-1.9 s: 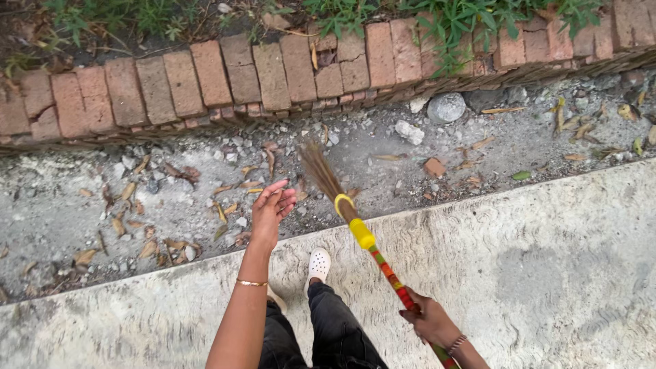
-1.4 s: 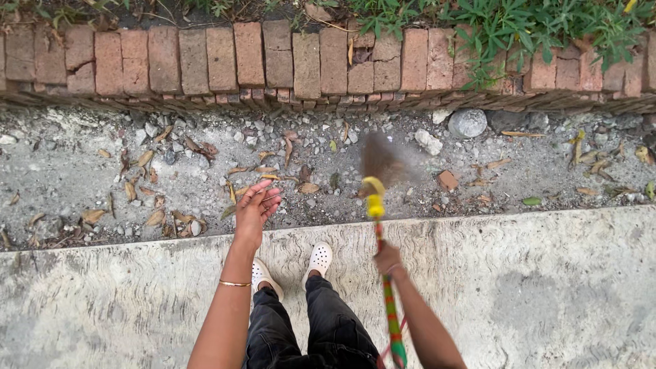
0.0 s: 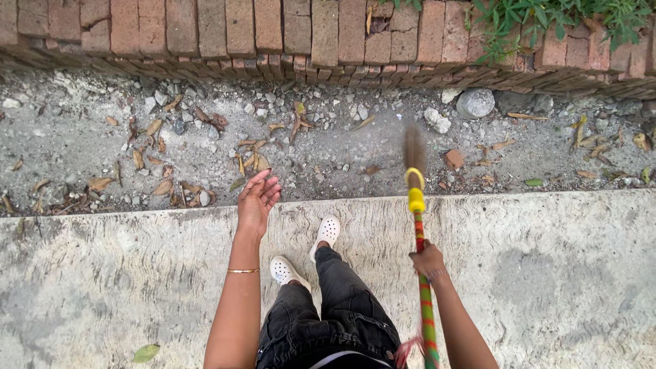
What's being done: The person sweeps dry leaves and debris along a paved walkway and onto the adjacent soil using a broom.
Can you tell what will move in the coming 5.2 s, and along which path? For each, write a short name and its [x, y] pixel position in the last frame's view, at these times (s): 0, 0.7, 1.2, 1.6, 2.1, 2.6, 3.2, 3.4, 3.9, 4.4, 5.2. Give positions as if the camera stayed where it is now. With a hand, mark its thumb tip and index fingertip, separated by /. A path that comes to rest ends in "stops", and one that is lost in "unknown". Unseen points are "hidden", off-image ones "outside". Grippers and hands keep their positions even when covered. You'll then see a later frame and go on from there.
straw broom with red and green handle: [418, 217] [324, 243] [242, 281] [310, 234] [339, 197] [314, 183] [345, 198] [360, 207] [357, 207] [235, 283] [141, 309]
left hand: [260, 180]/[267, 172] [174, 259]/[180, 248] [138, 296]/[145, 283] [152, 266]/[159, 254] [171, 222]/[177, 213] [182, 202]/[187, 194] [194, 193]/[201, 184] [199, 197]/[206, 187] [204, 207]/[211, 198] [159, 250]/[165, 238] [83, 329]/[87, 313]
right hand: [410, 253]/[418, 248] [342, 296]/[347, 271] [273, 316]/[271, 294] [325, 280]/[329, 264] [351, 233]/[355, 217] [324, 213]/[324, 199] [358, 239]/[360, 218] [360, 230]/[364, 223] [364, 243]/[371, 223] [283, 324]/[275, 294] [194, 328]/[184, 299]

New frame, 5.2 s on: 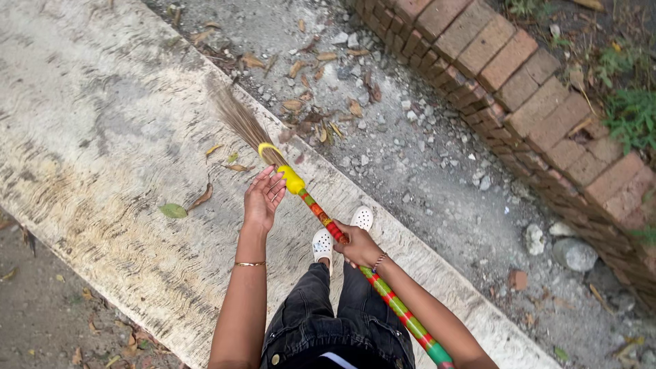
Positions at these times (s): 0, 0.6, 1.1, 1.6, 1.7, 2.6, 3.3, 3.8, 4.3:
straw broom with red and green handle: [306, 198] [367, 155] [308, 106] [342, 98] [323, 107] [304, 109] [375, 115] [424, 159] [412, 164]
left hand: [266, 177]/[271, 167] [259, 151]/[262, 143] [263, 106]/[262, 99] [255, 138]/[254, 131] [253, 129]/[252, 122] [254, 124]/[253, 119] [276, 122]/[276, 115] [293, 178]/[292, 168] [301, 205]/[301, 193]
right hand: [338, 248]/[336, 218] [377, 183]/[376, 179] [361, 136]/[349, 120] [362, 120]/[361, 118] [369, 126]/[354, 112] [364, 118]/[347, 103] [420, 146]/[409, 130] [431, 184]/[433, 182] [444, 204]/[434, 184]

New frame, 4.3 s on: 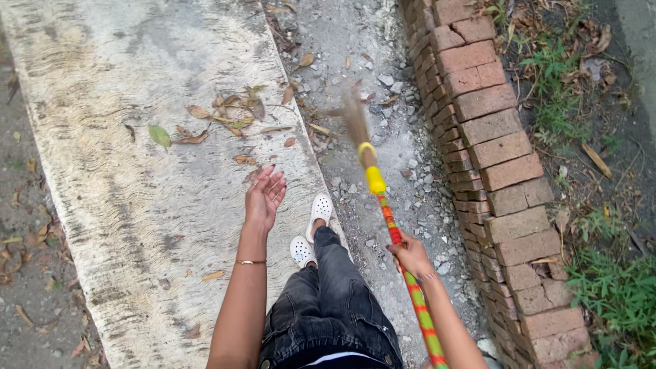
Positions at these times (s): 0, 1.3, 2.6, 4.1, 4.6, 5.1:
straw broom with red and green handle: [382, 201] [352, 166] [375, 137] [261, 75] [367, 114] [331, 123]
left hand: [266, 176]/[272, 167] [253, 165]/[257, 156] [219, 166]/[224, 157] [159, 122]/[163, 120] [196, 169]/[204, 161] [234, 156]/[242, 150]
right hand: [390, 249]/[391, 229] [365, 200]/[362, 195] [372, 172]/[376, 169] [311, 101]/[304, 100] [364, 138]/[368, 139] [363, 166]/[357, 152]

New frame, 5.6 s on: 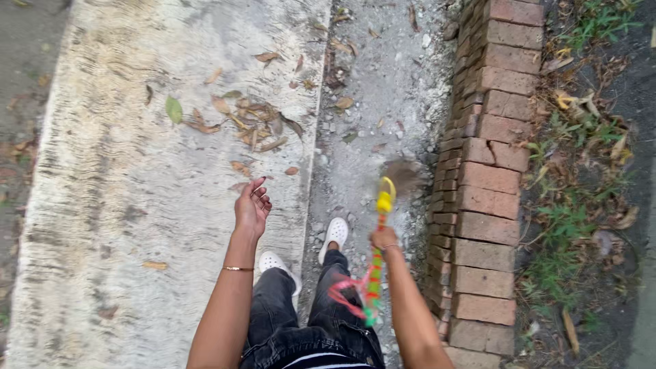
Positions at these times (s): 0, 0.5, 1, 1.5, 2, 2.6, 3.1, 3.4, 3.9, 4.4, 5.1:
straw broom with red and green handle: [382, 218] [437, 147] [374, 118] [355, 90] [378, 121] [376, 136] [354, 170] [349, 206] [343, 155] [328, 214] [322, 189]
left hand: [251, 183]/[262, 181] [312, 140]/[319, 139] [307, 140]/[314, 138] [280, 147]/[286, 142] [293, 136]/[299, 134] [256, 137]/[265, 136] [253, 146]/[262, 145] [236, 152]/[247, 150] [224, 156]/[234, 153] [219, 156]/[229, 153] [189, 170]/[200, 165]
right hand: [371, 235]/[372, 237] [440, 192]/[439, 178] [389, 162]/[390, 146] [352, 111]/[354, 111] [375, 140]/[377, 139] [367, 169]/[370, 161] [369, 229]/[372, 209] [346, 222]/[349, 225] [347, 200]/[348, 193] [330, 238]/[333, 240] [319, 201]/[321, 207]

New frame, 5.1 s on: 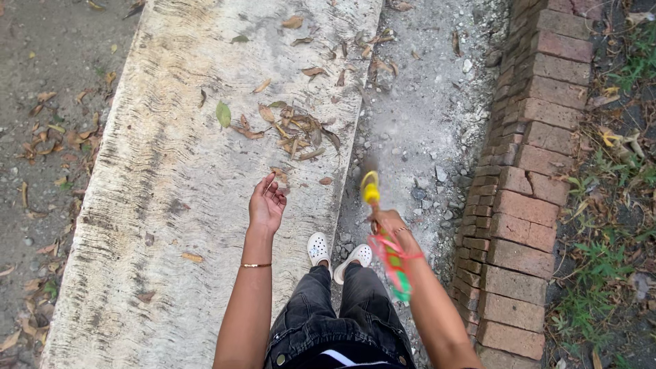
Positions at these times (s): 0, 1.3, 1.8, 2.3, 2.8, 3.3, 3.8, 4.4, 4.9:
straw broom with red and green handle: [374, 207] [341, 149] [370, 86] [389, 18] [292, 24] [332, 72] [267, 62] [224, 130] [302, 71]
left hand: [264, 180]/[272, 176] [223, 162]/[231, 156] [229, 80]/[236, 79] [232, 47]/[239, 47] [222, 44]/[229, 43] [189, 55]/[198, 55] [170, 68]/[179, 66] [168, 72]/[177, 71] [207, 50]/[215, 51]
right hand: [370, 218]/[371, 224] [349, 184]/[345, 183] [370, 98]/[376, 100] [383, 42]/[388, 46] [320, 49]/[316, 50] [320, 86]/[322, 89] [286, 100]/[285, 98] [223, 152]/[226, 155] [303, 99]/[303, 97]

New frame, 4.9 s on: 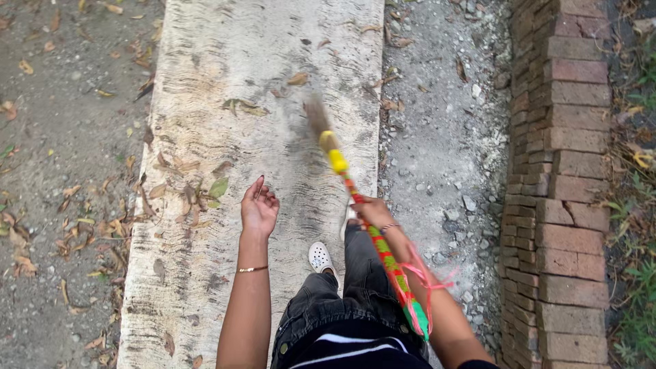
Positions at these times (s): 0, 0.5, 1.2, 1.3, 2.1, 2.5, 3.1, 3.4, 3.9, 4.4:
straw broom with red and green handle: [346, 179] [426, 154] [459, 71] [447, 57] [477, 11] outside outside [565, 38] outside outside
left hand: [255, 184]/[261, 180] [347, 85]/[352, 83] [389, 19]/[393, 21] [394, 6]/[398, 8] outside outside outside outside outside outside
right hand: [353, 208]/[351, 204] [427, 163]/[430, 168] [454, 75]/[455, 79] [450, 62]/[448, 65] [476, 28]/[476, 30] [519, 4]/[520, 5] [601, 5]/[591, 7] [578, 54]/[569, 62] [574, 20]/[563, 18] [567, 0]/[557, 3]

